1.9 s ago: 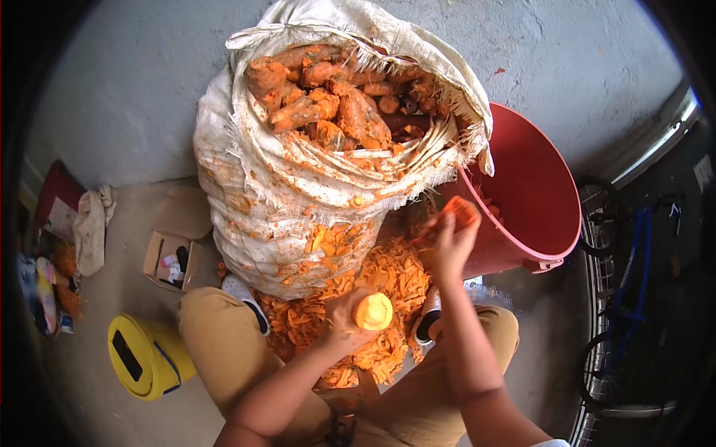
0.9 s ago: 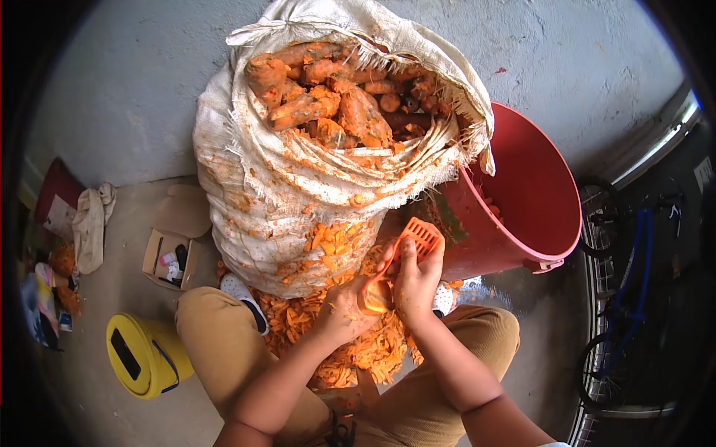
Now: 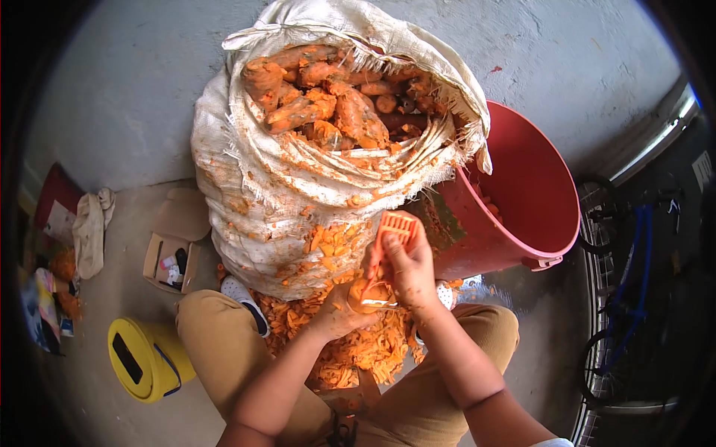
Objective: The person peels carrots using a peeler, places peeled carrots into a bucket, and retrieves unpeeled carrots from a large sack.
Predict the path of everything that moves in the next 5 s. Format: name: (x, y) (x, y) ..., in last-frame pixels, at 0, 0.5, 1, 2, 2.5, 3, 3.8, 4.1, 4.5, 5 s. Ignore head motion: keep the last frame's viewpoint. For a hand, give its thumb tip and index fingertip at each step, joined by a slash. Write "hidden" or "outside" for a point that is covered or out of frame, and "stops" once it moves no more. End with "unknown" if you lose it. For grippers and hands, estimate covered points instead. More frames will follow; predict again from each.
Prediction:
orange plastic peeler: (386, 253) (441, 222) (390, 260) (432, 237) (442, 230) (398, 249) (440, 222) (409, 238) (377, 275) (386, 242)
peeled carrot: (370, 295) (374, 317) (375, 304) (363, 295) (367, 309) (372, 300) (378, 318) (371, 310) (377, 315) (376, 330)
left hand: (378, 317)/(380, 302) (381, 343)/(385, 316) (384, 324)/(386, 303) (377, 309)/(368, 280) (386, 322)/(381, 302) (386, 322)/(388, 304) (392, 340)/(388, 323) (379, 336)/(387, 309) (383, 337)/(387, 311) (379, 358)/(386, 343)
right hand: (389, 233)/(390, 220) (449, 206)/(455, 205) (394, 243)/(399, 227) (446, 219)/(448, 208) (452, 216)/(456, 213) (404, 229)/(402, 214) (449, 210)/(454, 207) (420, 219)/(418, 206) (380, 256)/(379, 239) (401, 217)/(399, 213)

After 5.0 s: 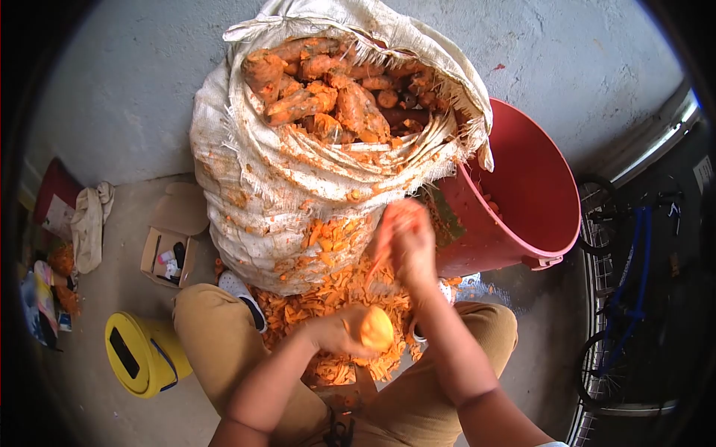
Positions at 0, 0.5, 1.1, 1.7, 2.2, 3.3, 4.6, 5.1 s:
orange plastic peeler: (386, 238) (399, 236) hidden hidden (363, 312) (392, 284) (399, 274) (402, 273)
peeled carrot: (375, 327) (366, 301) hidden hidden hidden hidden hidden hidden
left hand: (377, 356)/(384, 341) (376, 328)/(381, 304) (413, 283)/(409, 270) (475, 233)/(479, 225) (323, 313)/(325, 302) (419, 101)/(417, 97) (427, 97)/(427, 93) (430, 107)/(437, 89)
right hand: (401, 212)/(399, 208) (407, 213)/(402, 208) (396, 298)/(391, 291) (380, 313)/(365, 304) (370, 330)/(369, 321) (401, 301)/(394, 290) (403, 293)/(402, 279) (403, 293)/(403, 278)

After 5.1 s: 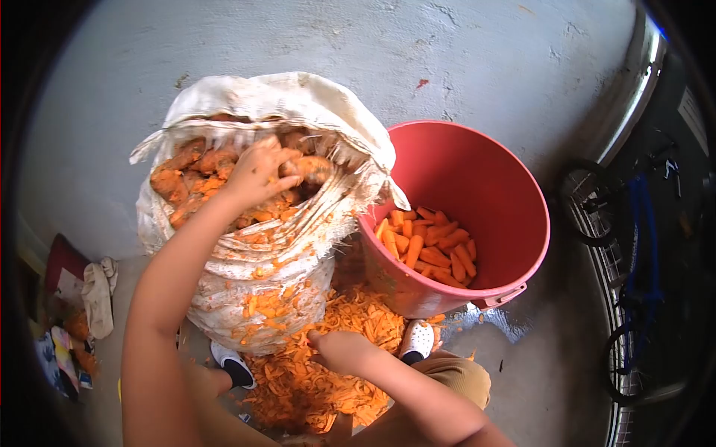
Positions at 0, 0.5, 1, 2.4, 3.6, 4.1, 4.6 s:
orange plastic peeler: (314, 337) (308, 345) (310, 343) (302, 322) (265, 353) (305, 319) (268, 329)
large dirty tapered carrot: (305, 169) (229, 263) (241, 329) (279, 323) (241, 335) (255, 339) (241, 346)
left hand: (295, 175)/(296, 153) (193, 260)/(203, 250) (201, 311)/(224, 315) (246, 330)/(268, 337) (223, 329)/(248, 317) (254, 377)/(266, 326) (226, 366)/(258, 332)
right hand: (315, 356)/(319, 342) (308, 357)/(311, 340) (305, 353)/(310, 347) (279, 335)/(306, 286) (255, 376)/(272, 324) (304, 308)/(312, 292) (271, 312)/(270, 305)

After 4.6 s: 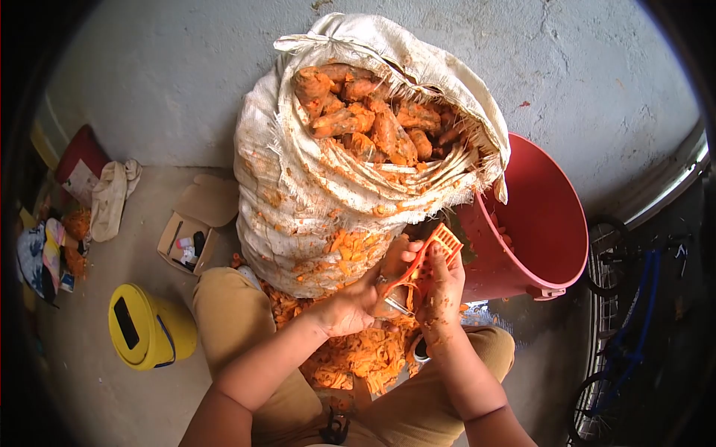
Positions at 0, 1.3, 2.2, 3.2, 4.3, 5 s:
orange plastic peeler: (424, 261) (449, 244) (401, 262) (391, 262) (427, 241) (461, 236)
large dirty tapered carrot: (392, 274) (384, 292) (381, 288) (377, 291) (385, 301) (386, 300)
left hand: (379, 293)/(404, 264) (378, 274)/(397, 288) (378, 266)/(396, 274) (371, 264)/(391, 276) (374, 285)/(392, 287) (376, 288)/(395, 293)
right hand: (439, 245)/(432, 240) (469, 228)/(468, 227) (412, 245)/(416, 237) (403, 243)/(403, 237) (442, 226)/(443, 222) (482, 224)/(482, 222)

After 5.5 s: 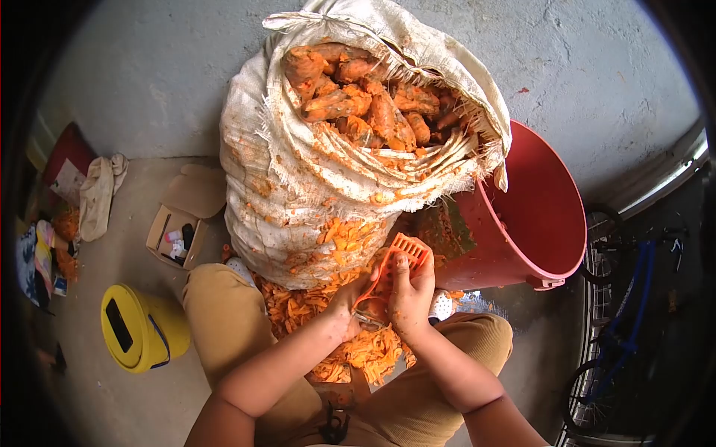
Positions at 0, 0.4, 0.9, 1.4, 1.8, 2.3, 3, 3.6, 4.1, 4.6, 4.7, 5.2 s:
orange plastic peeler: (392, 270) (410, 250) (396, 269) (401, 268) (394, 267) (467, 230) (423, 255) (419, 246) (407, 267) (416, 256) (410, 258) (391, 272)
large dirty tapered carrot: (375, 288) (381, 293) (376, 296) (378, 284) (377, 292) (389, 298) (379, 286) (385, 296) (378, 291) (378, 287) (375, 286) (373, 280)
left hand: (373, 268)/(393, 280) (375, 276)/(392, 281) (370, 276)/(389, 280) (368, 270)/(389, 277) (375, 269)/(394, 271) (374, 283)/(395, 291) (370, 274)/(386, 278) (378, 277)/(395, 287) (370, 276)/(392, 282) (367, 272)/(385, 274) (369, 269)/(388, 271) (375, 258)/(393, 262)
right hand: (401, 254)/(405, 241) (422, 237)/(428, 230) (408, 251)/(410, 238) (416, 250)/(418, 239) (403, 252)/(408, 237) (486, 215)/(487, 213) (437, 245)/(438, 231) (439, 231)/(444, 224) (423, 254)/(429, 235) (434, 237)/(431, 233) (428, 239)/(425, 237) (400, 256)/(407, 239)

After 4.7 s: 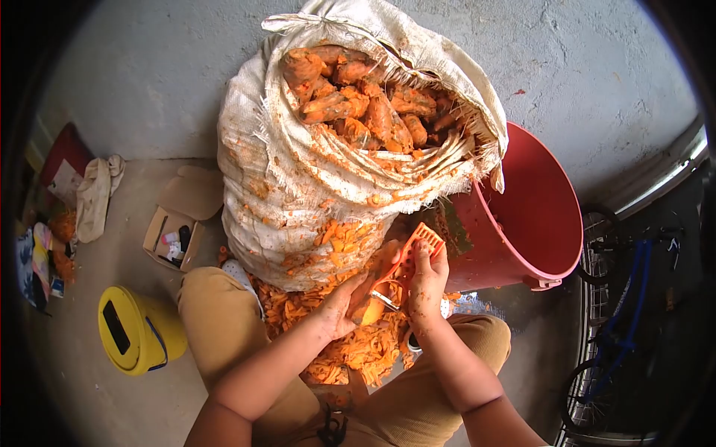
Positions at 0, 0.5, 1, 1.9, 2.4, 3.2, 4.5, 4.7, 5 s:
orange plastic peeler: (407, 259) (389, 273) (438, 239) (433, 247) (477, 231) (385, 267) (400, 263) (388, 272) (395, 266)
large dirty tapered carrot: (373, 287) (371, 281) (377, 289) (378, 291) (395, 303) (373, 290) (376, 281) (372, 283) (378, 284)
left hand: (367, 270)/(386, 272) (373, 259)/(391, 263) (364, 274)/(388, 283) (365, 276)/(391, 281) (378, 288)/(402, 304) (367, 271)/(386, 268) (363, 270)/(385, 270) (367, 268)/(390, 265) (365, 269)/(385, 270)
right hand: (425, 240)/(422, 238) (397, 257)/(404, 240) (455, 227)/(457, 222) (451, 236)/(454, 225) (495, 220)/(498, 215) (397, 250)/(398, 238) (418, 248)/(417, 234) (398, 256)/(402, 240) (410, 252)/(417, 238)

